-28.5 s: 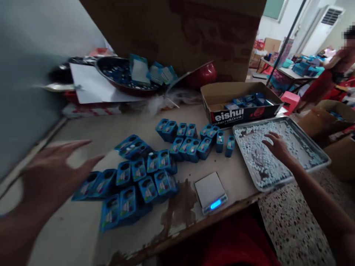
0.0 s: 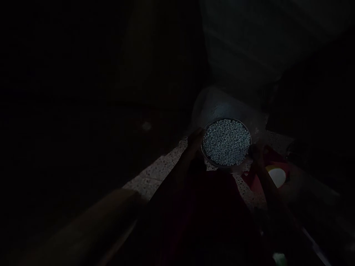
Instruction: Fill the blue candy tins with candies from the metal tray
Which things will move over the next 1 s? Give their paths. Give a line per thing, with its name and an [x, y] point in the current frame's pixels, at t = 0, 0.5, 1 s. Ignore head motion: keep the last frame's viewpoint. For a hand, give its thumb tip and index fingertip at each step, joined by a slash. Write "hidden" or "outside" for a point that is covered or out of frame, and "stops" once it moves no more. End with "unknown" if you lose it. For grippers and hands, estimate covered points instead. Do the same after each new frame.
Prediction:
round basin of white candies: [226, 143] [193, 207] outside
left hand: [204, 129]/[206, 131] [162, 196]/[164, 194] outside
right hand: [247, 145]/[247, 143] [196, 209]/[198, 198] outside

